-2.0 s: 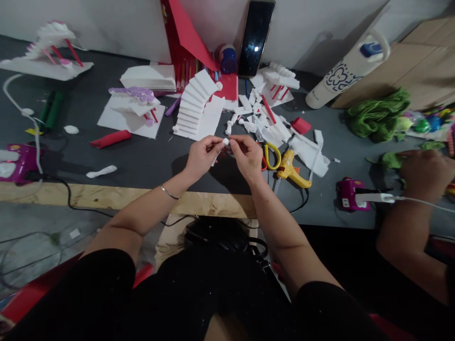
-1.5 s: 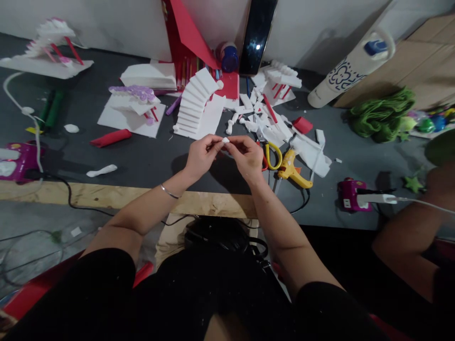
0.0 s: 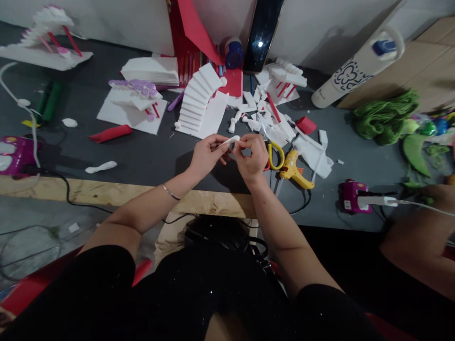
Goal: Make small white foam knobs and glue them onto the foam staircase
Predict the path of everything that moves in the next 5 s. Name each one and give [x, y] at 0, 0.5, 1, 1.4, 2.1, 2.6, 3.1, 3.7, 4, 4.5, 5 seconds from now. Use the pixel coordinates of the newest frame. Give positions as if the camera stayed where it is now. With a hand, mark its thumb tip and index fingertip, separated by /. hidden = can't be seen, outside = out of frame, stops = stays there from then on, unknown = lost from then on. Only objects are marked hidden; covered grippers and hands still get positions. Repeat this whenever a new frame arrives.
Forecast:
left hand: [235, 144]/[230, 145] [232, 141]/[227, 145] [233, 144]/[224, 148] [233, 142]/[224, 148] [232, 141]/[221, 145] [231, 139]/[221, 142] [231, 141]/[223, 142] [231, 142]/[224, 144] [232, 142]/[222, 146] [232, 142]/[222, 146] [231, 140]/[223, 142]
right hand: [237, 142]/[239, 149] [238, 143]/[239, 150] [234, 145]/[232, 153] [231, 144]/[229, 154] [228, 144]/[223, 152] [226, 141]/[226, 138] [229, 140]/[227, 140] [231, 139]/[230, 140] [231, 140]/[231, 142] [230, 144]/[223, 149] [230, 140]/[225, 137]

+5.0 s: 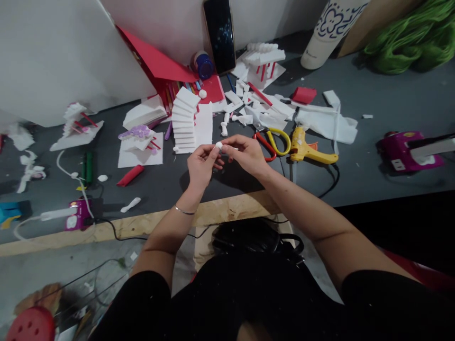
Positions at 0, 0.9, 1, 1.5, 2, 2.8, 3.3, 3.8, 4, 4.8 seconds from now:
right hand: [220, 148]/[218, 146] [223, 147]/[225, 150] [224, 149]/[225, 153] [223, 151]/[218, 151] [220, 148]/[222, 150] [225, 144]/[228, 148] [225, 145]/[229, 150] [224, 145]/[228, 150] [224, 145]/[228, 149] [223, 150]/[226, 152]

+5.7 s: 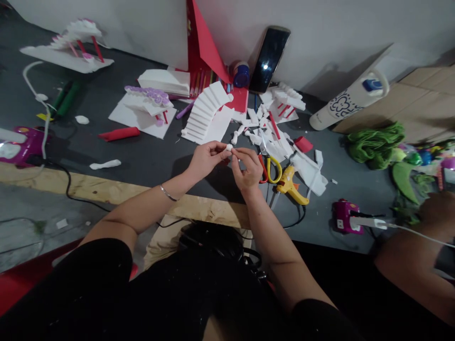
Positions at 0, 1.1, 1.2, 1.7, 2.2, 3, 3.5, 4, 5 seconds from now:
small white foam knob: [230, 147] [229, 160] [229, 159] [232, 153] [230, 150] [235, 152] stops
left hand: [233, 154]/[229, 152] [234, 163]/[228, 162] [232, 163]/[228, 162] [230, 155]/[228, 158] [236, 151]/[225, 153] [239, 154]/[227, 154] [239, 154]/[227, 153] [237, 151]/[225, 154] [239, 154]/[228, 156]

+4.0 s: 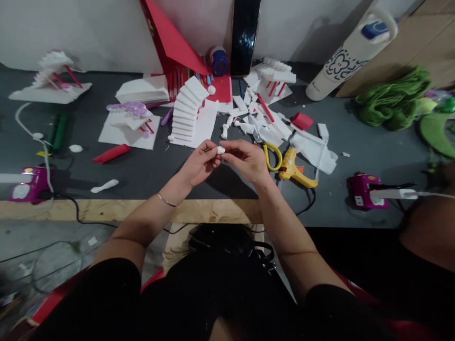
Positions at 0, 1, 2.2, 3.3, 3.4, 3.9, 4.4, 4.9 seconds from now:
left hand: [222, 150]/[213, 154] [227, 151]/[217, 155] [227, 154]/[224, 151] [225, 150]/[219, 154] [224, 150]/[219, 156] [225, 152]/[223, 155] [222, 151]/[219, 152] [224, 153]/[215, 152]
right hand: [220, 157]/[217, 146] [221, 154]/[224, 156] [223, 146]/[228, 153] [221, 154]/[218, 152] [221, 154]/[218, 151] [220, 154]/[220, 150] [222, 153]/[219, 150] [222, 157]/[218, 146]

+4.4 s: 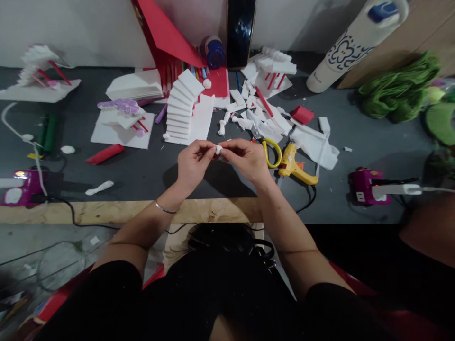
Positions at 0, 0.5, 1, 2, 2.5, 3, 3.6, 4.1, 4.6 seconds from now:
left hand: [219, 149]/[215, 151] [221, 152]/[211, 151] [223, 154]/[215, 152] [222, 155]/[212, 156] [222, 152]/[212, 157] [223, 150]/[212, 157] [220, 151]/[216, 151] [223, 159]/[219, 150] [224, 160]/[218, 150]

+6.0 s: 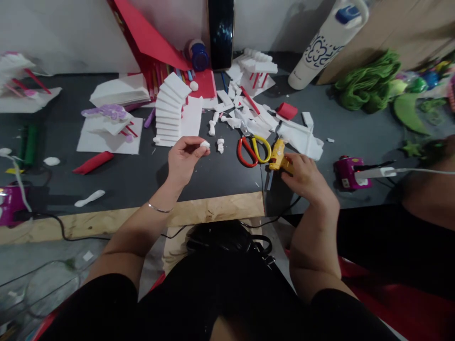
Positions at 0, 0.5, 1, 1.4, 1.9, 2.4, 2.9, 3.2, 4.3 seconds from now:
small white foam knob: [205, 145] [205, 144] [212, 151] [221, 144] [213, 147] [211, 144] [211, 144] [210, 142] [227, 155]
yellow hot glue gun: [279, 157] [299, 154] [255, 138] [249, 140] [251, 142] [243, 150] [242, 152] [243, 153] [249, 140]
left hand: [207, 149]/[201, 144] [207, 150]/[201, 144] [214, 156]/[209, 150] [224, 149]/[220, 143] [216, 149]/[213, 146] [215, 148]/[210, 143] [214, 148]/[210, 142] [213, 147]/[208, 141] [230, 160]/[226, 156]
right hand: [283, 173]/[280, 157] [281, 163]/[291, 154] [253, 145]/[245, 154] [248, 149]/[241, 156] [254, 152]/[243, 162] [241, 164]/[239, 173] [234, 166]/[240, 173] [232, 169]/[241, 174] [223, 159]/[237, 153]

